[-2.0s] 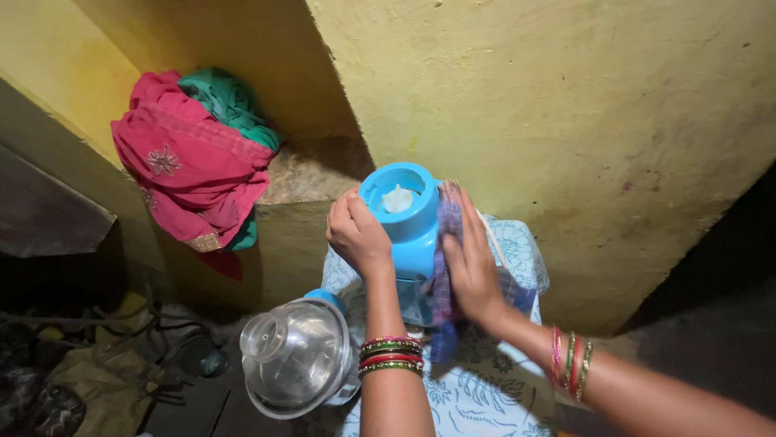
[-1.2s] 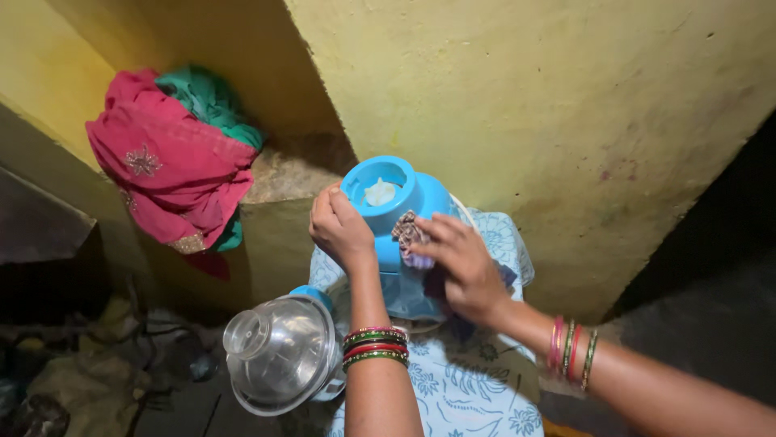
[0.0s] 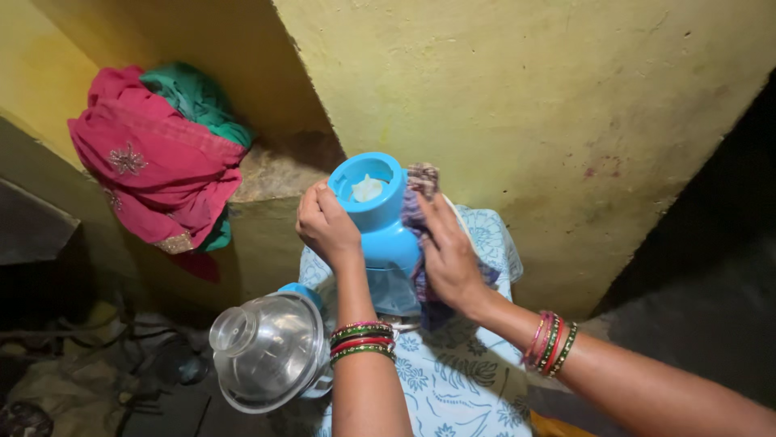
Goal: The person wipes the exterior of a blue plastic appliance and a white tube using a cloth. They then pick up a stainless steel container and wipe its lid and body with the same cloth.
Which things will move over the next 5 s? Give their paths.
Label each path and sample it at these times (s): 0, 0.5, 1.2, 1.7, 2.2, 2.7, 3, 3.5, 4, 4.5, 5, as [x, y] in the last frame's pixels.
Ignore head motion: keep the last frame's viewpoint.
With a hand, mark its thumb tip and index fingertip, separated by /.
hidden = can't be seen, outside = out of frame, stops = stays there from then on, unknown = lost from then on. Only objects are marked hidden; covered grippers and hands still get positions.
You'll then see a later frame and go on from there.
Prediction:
blue plastic mixer base: [383, 233] [386, 235] [380, 224] [389, 225] [390, 227] [396, 241] [395, 235] [398, 230] [398, 232] [398, 232] [402, 242]
purple plaid cloth: [424, 240] [419, 248] [425, 252] [435, 253] [419, 278] [478, 255] [514, 266] [538, 236] [548, 214] [550, 222] [544, 219]
white power cord with plug: [405, 325] [405, 325] [405, 325] [405, 325] [405, 325] [405, 325] [462, 255] [489, 259] [474, 233] [473, 238] [453, 204]
left hand: [320, 188]/[328, 182] [322, 188]/[331, 183] [363, 225]/[326, 207] [319, 238]/[336, 216] [323, 234]/[333, 216] [363, 229]/[337, 214] [404, 225]/[393, 203] [451, 241]/[449, 228] [468, 280]/[464, 272] [476, 276]/[471, 261] [417, 208]/[415, 203]
right hand: [427, 242]/[426, 202] [431, 256]/[405, 211] [426, 276]/[406, 247] [404, 280]/[385, 256] [411, 298]/[379, 257] [479, 197]/[465, 193] [473, 207]/[464, 220] [490, 177]/[482, 192] [477, 158]/[478, 173] [478, 175]/[478, 192] [478, 171]/[478, 187]

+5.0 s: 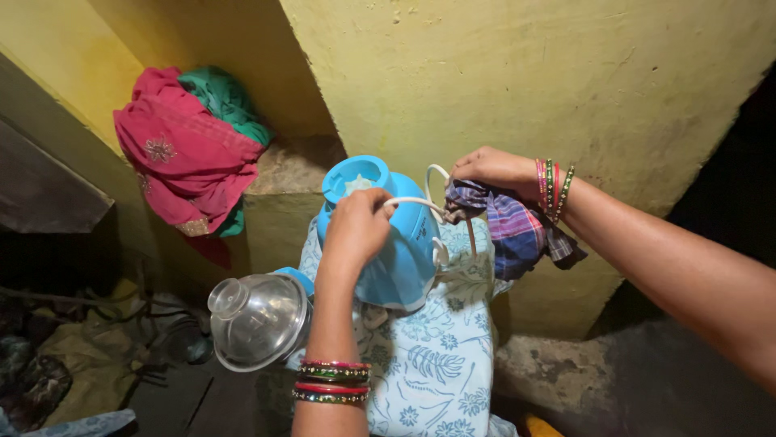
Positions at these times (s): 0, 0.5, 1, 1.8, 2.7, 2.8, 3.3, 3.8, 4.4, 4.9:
purple plaid cloth: [508, 226] [505, 238] [504, 245] [499, 240] [479, 227] [464, 224] [436, 233] [430, 228] stops
white power cord with plug: [422, 204] [410, 211] [399, 204] [383, 197] [387, 165] [382, 167] [363, 163] [361, 175] stops
left hand: [391, 206]/[392, 202] [380, 209]/[385, 188] [369, 188]/[377, 171] [342, 175]/[335, 159] [388, 164]/[379, 153] [384, 167]/[380, 159] [354, 184]/[355, 144] [368, 229]/[363, 225] [378, 291]/[373, 289] [391, 300]/[386, 294]
right hand: [452, 179]/[452, 194] [443, 194]/[443, 207] [426, 190]/[423, 205] [408, 185]/[402, 205] [421, 142]/[413, 160] [412, 147]/[403, 156] [372, 187]/[383, 169] [367, 181]/[384, 165] stops

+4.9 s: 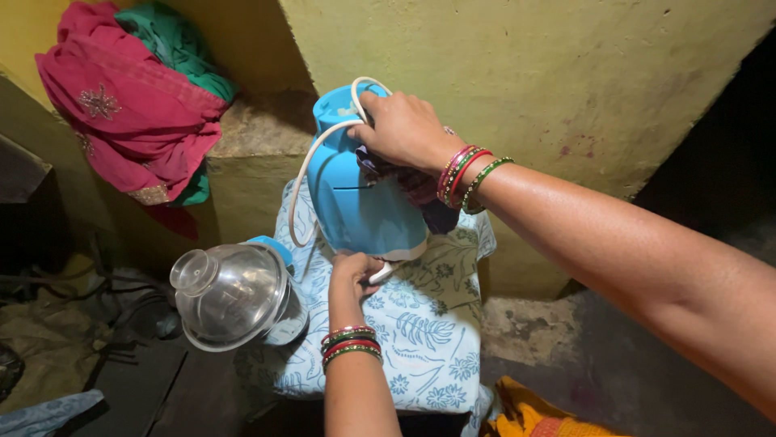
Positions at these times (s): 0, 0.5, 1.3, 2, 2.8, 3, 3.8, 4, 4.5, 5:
blue plastic mixer base: [366, 185] [363, 193] [334, 173] stops
purple plaid cloth: [418, 187] [429, 206] [455, 208] [447, 191] [395, 193] [394, 190] [358, 182] [370, 196] [378, 211] [393, 215]
white power cord with plug: [347, 124] [343, 150] [365, 163] [363, 239] [361, 268] [356, 269] [371, 248] [337, 168] [342, 177] [351, 177]
left hand: [380, 264]/[374, 258] [368, 268]/[364, 263] [321, 162]/[346, 173] [284, 114]/[307, 121] [313, 146]/[322, 152] [305, 147]/[312, 155] [333, 163]/[340, 169] [313, 151]/[320, 160] [323, 155]/[330, 166] [334, 159]/[349, 167]
right hand: [350, 131]/[370, 116] [351, 155]/[371, 138] [364, 151]/[363, 155] [366, 138]/[356, 131] [339, 165]/[328, 134] [358, 182]/[327, 140] [347, 193]/[346, 148] [357, 213]/[359, 176] [364, 223]/[370, 185] [374, 225]/[381, 186]

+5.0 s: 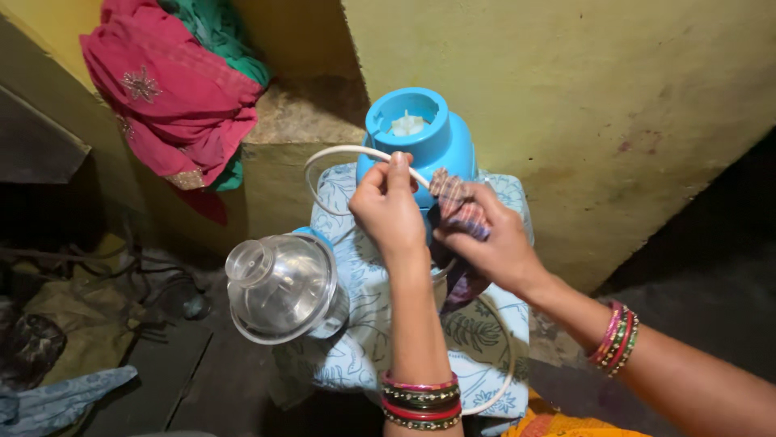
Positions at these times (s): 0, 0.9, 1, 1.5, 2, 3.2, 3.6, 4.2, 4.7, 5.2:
purple plaid cloth: [461, 218] [464, 200] [455, 164] [464, 184] [477, 201] [501, 197] [500, 201] [509, 166] [496, 174] [486, 187]
white power cord with plug: [415, 175] [411, 159] [403, 142] [407, 111] [409, 103] [411, 67] [410, 65] [400, 46] [398, 52] [385, 47]
left hand: [397, 155]/[412, 164] [421, 169]/[427, 171] [419, 165]/[425, 156] [422, 135]/[425, 136] [420, 116]/[427, 119] [469, 119]/[462, 124] [466, 108]/[463, 116] [486, 130]/[481, 137] [465, 126]/[465, 124] [444, 113]/[453, 111]
right hand: [440, 229]/[447, 186] [450, 213]/[457, 165] [447, 197]/[455, 152] [457, 215]/[466, 178] [471, 224]/[474, 180] [486, 219]/[494, 182] [482, 214]/[494, 179] [497, 193]/[504, 161] [489, 206]/[497, 171] [479, 211]/[490, 181]

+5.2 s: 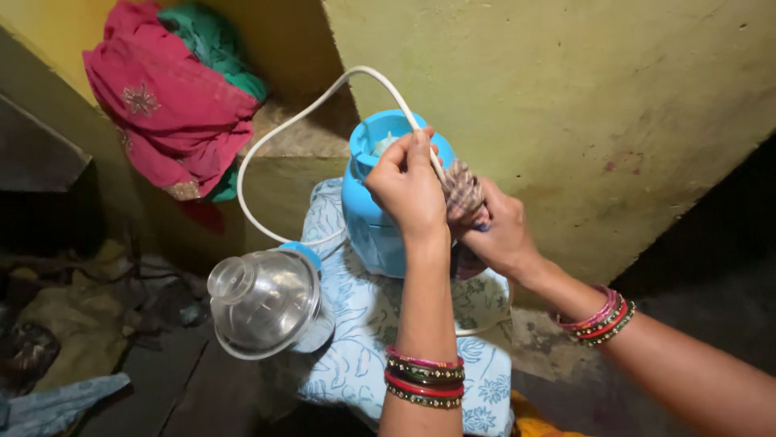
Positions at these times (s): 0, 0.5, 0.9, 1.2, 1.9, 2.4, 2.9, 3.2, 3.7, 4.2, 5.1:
purple plaid cloth: [464, 203] [469, 232] [472, 230] [479, 210] [471, 217] [484, 208] [476, 217] [472, 204] [464, 201] [468, 219] [496, 257]
white power cord with plug: [364, 69] [352, 60] [392, 31] [414, 28] [430, 16] outside [378, 63] [351, 86] [330, 163] [341, 163] [351, 174]
left hand: [419, 132]/[428, 131] [408, 123]/[421, 123] [426, 140]/[441, 142] [430, 132]/[444, 130] [418, 133]/[435, 129] [457, 161]/[463, 154] [433, 163]/[441, 154] [426, 168]/[433, 160] [415, 170]/[425, 161] [427, 174]/[436, 170] [433, 186]/[443, 186]
right hand: [456, 226]/[468, 197] [463, 246]/[470, 219] [469, 250]/[473, 221] [466, 229]/[472, 195] [462, 235]/[461, 198] [471, 232]/[475, 204] [467, 240]/[472, 210] [469, 233]/[475, 207] [463, 228]/[469, 207] [464, 241]/[472, 214] [465, 235]/[460, 218]

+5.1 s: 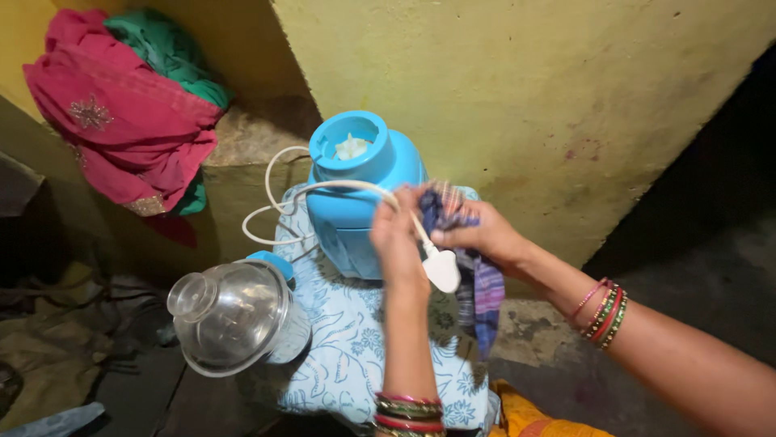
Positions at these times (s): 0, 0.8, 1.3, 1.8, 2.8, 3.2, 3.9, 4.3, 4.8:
purple plaid cloth: [470, 257] [447, 203] [455, 228] [448, 229] [451, 242] [496, 238] [430, 221] [481, 210] [481, 205]
white power cord with plug: [318, 186] [324, 273] [320, 265] [311, 233] [322, 209] [325, 210] [328, 200] stops
left hand: [402, 191]/[413, 191] [405, 213]/[423, 199] [391, 211]/[403, 189] [384, 213]/[396, 192] [408, 221]/[423, 197] [390, 216]/[402, 204] [404, 204]/[407, 182] [394, 197]/[410, 182] [422, 203]/[430, 190]
right hand: [438, 238]/[433, 222] [438, 180]/[436, 155] [436, 208]/[435, 193] [452, 240]/[443, 209] [446, 248]/[440, 231] [475, 179]/[455, 199] [431, 218]/[428, 198] [475, 149]/[460, 148] [494, 134]/[464, 150]

